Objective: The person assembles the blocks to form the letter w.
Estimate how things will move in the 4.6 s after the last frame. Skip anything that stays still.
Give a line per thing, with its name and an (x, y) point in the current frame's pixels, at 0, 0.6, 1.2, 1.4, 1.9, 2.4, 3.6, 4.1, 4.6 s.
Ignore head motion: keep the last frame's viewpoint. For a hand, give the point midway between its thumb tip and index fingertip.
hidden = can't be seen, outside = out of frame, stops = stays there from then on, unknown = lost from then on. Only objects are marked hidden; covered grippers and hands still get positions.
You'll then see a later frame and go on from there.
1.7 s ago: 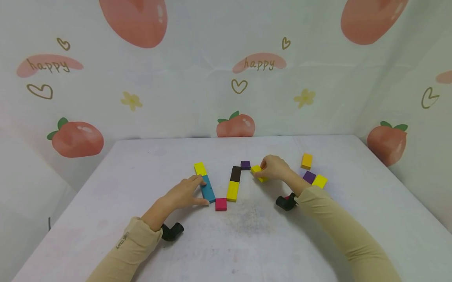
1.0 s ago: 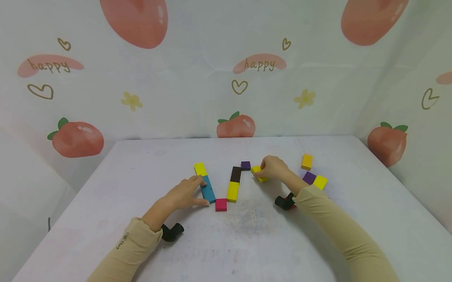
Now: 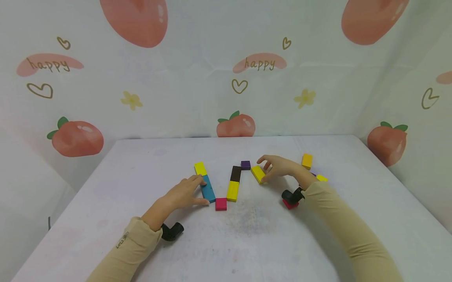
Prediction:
purple rectangular block: (314, 175) (314, 175) (314, 175) (314, 175) (314, 175) (314, 175) (314, 175) (308, 180) (304, 178)
right hand: (258, 173) (258, 174) (258, 174) (258, 174) (258, 174) (261, 172) (303, 178) (304, 180) (300, 177)

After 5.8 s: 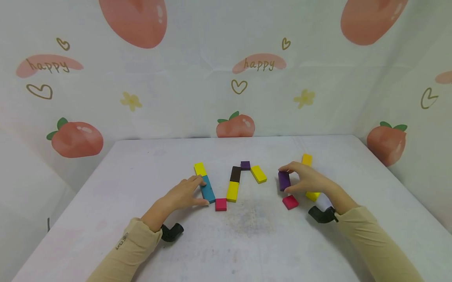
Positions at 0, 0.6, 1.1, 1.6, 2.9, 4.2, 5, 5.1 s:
purple rectangular block: (284, 181) (277, 184) (273, 188) (270, 189) stops
right hand: (281, 181) (274, 186) (271, 188) (268, 190) (268, 190) (269, 189) (279, 190) (282, 192)

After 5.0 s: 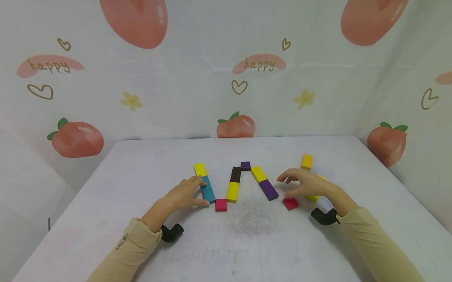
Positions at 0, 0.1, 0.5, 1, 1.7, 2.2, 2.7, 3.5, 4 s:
right hand: (280, 190) (282, 192) (287, 201) (289, 206) (285, 203) (284, 203) unknown

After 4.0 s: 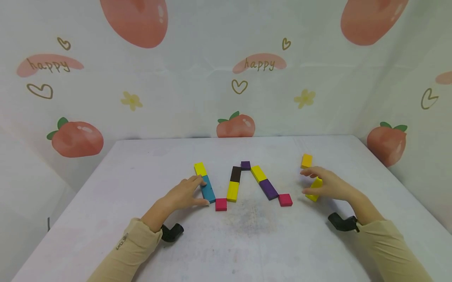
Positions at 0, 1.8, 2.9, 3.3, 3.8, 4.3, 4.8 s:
long yellow block: (316, 188) (310, 183) (298, 182) (296, 182) stops
right hand: (301, 184) (302, 184) (292, 183) (289, 183) stops

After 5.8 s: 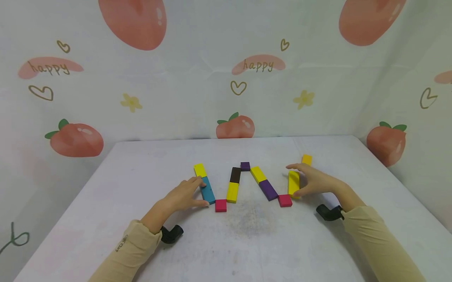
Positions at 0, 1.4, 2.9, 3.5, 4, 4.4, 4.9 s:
orange block: (307, 160) (307, 160) (307, 160) (306, 162) (304, 161) (301, 161) (298, 161)
right hand: (290, 183) (293, 181) (306, 162) (306, 163) (305, 162) (302, 162) (298, 162)

